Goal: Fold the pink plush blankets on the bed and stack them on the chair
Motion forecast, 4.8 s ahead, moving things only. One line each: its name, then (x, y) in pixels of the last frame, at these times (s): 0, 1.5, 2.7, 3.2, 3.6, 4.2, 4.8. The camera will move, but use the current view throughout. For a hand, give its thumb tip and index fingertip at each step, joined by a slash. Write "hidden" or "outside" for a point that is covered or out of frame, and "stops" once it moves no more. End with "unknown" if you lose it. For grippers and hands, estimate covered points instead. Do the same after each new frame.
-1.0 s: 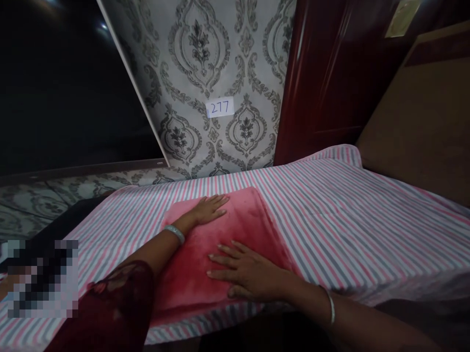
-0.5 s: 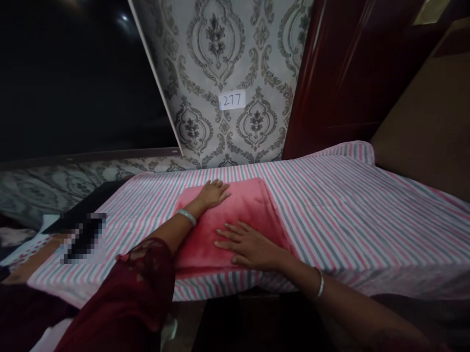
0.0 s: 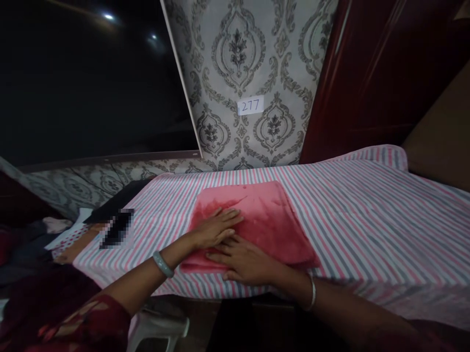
left hand: (234, 232)/(243, 220) (257, 245)/(259, 224) (298, 276)/(299, 250) (267, 259)/(282, 242) (254, 241)/(259, 223) (221, 222)/(222, 205) (215, 239)/(217, 222)
right hand: (218, 281)/(205, 254) (265, 237)/(267, 216) (271, 194)/(267, 186) (248, 252)/(236, 238) (245, 260)/(232, 247) (249, 251)/(235, 238) (278, 237)/(271, 222)

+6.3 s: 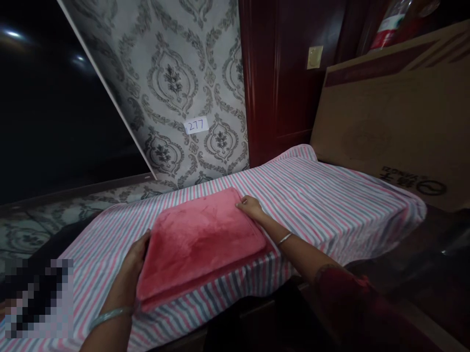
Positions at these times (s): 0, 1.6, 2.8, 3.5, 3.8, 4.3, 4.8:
right hand: (238, 205)/(239, 204) (232, 189)/(235, 192) (260, 248)/(259, 239) (265, 241)/(268, 243) (265, 231)/(265, 227) (237, 272)/(223, 252) (187, 255)/(173, 254)

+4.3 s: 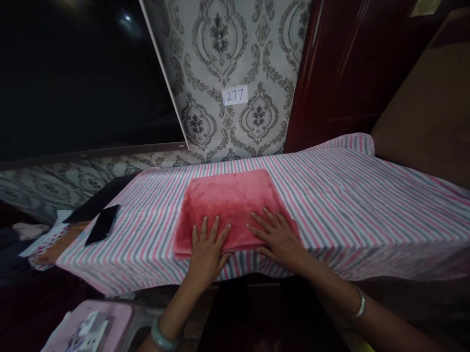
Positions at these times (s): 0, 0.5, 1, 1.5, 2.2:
left hand: (229, 251)/(230, 226) (225, 257)/(229, 239) (200, 201)/(205, 191) (205, 194)/(201, 186) (200, 219)/(199, 205)
right hand: (256, 248)/(246, 227) (213, 222)/(200, 217) (194, 250)/(182, 234) (194, 246)/(183, 231) (262, 248)/(247, 229)

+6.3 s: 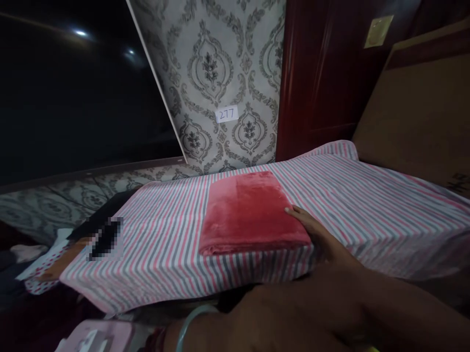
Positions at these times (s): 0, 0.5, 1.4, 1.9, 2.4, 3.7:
right hand: (283, 208)/(280, 210) (283, 210)/(280, 210) (282, 210)/(280, 210) (282, 207)/(276, 206) (282, 203)/(278, 197) (285, 203)/(276, 204)

